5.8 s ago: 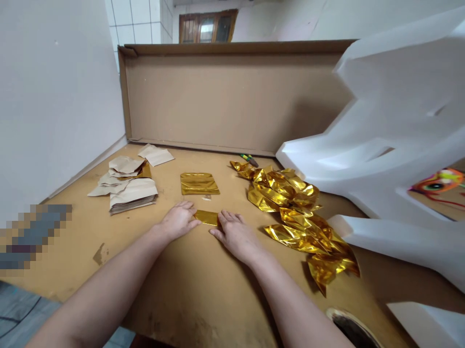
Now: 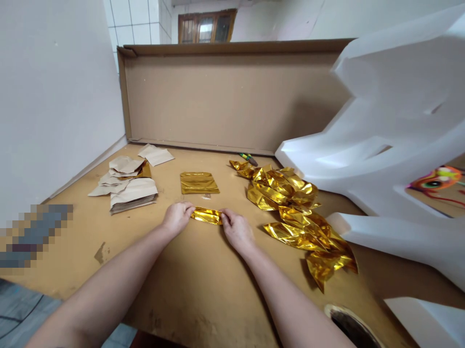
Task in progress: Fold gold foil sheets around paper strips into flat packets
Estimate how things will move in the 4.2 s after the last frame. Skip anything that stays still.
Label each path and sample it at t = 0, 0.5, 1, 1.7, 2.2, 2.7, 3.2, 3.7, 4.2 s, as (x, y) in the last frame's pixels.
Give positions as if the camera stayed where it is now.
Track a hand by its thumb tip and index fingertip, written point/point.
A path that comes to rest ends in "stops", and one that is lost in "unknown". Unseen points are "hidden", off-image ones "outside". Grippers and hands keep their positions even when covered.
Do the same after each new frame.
left hand: (191, 207)/(195, 213) (192, 208)/(195, 212) (194, 208)/(194, 213) (196, 210)/(195, 213) (197, 210)/(197, 212) (199, 209)/(196, 211) (202, 207)/(196, 211) stops

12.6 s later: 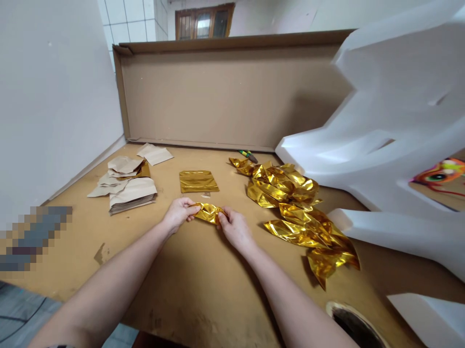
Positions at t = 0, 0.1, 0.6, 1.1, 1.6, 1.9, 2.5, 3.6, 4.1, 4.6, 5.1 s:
left hand: (205, 207)/(195, 207) (204, 205)/(197, 206) (198, 199)/(194, 203) (196, 199)/(192, 202) (199, 207)/(196, 206) stops

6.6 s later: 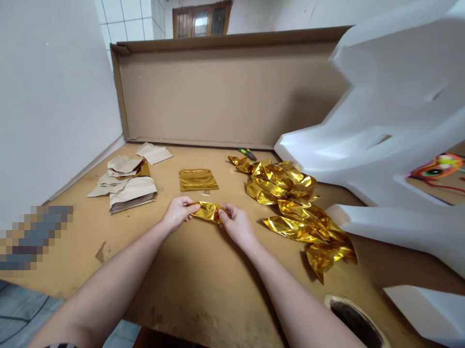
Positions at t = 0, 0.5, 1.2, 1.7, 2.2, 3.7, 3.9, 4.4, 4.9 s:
folded gold foil packet: (207, 212) (207, 210) (213, 205) (236, 187) (335, 188) (326, 206) stops
gold foil sheet with paper backing: (198, 180) (198, 180) (198, 180) (198, 180) (198, 180) (197, 175) (197, 175) (209, 202) (208, 205)
left hand: (203, 206)/(194, 208) (200, 199)/(196, 207) (193, 191)/(195, 203) (194, 193)/(194, 204) (194, 195)/(195, 205) (195, 196)/(194, 203) (195, 197)/(194, 201) (198, 200)/(198, 201) (196, 201)/(197, 199)
right hand: (218, 210)/(216, 214) (220, 206)/(217, 212) (224, 202)/(226, 208) (245, 189)/(248, 195) (333, 196)/(342, 204) (205, 187)/(202, 191) (205, 184)/(203, 190) (219, 194)/(220, 195) (223, 202)/(220, 200)

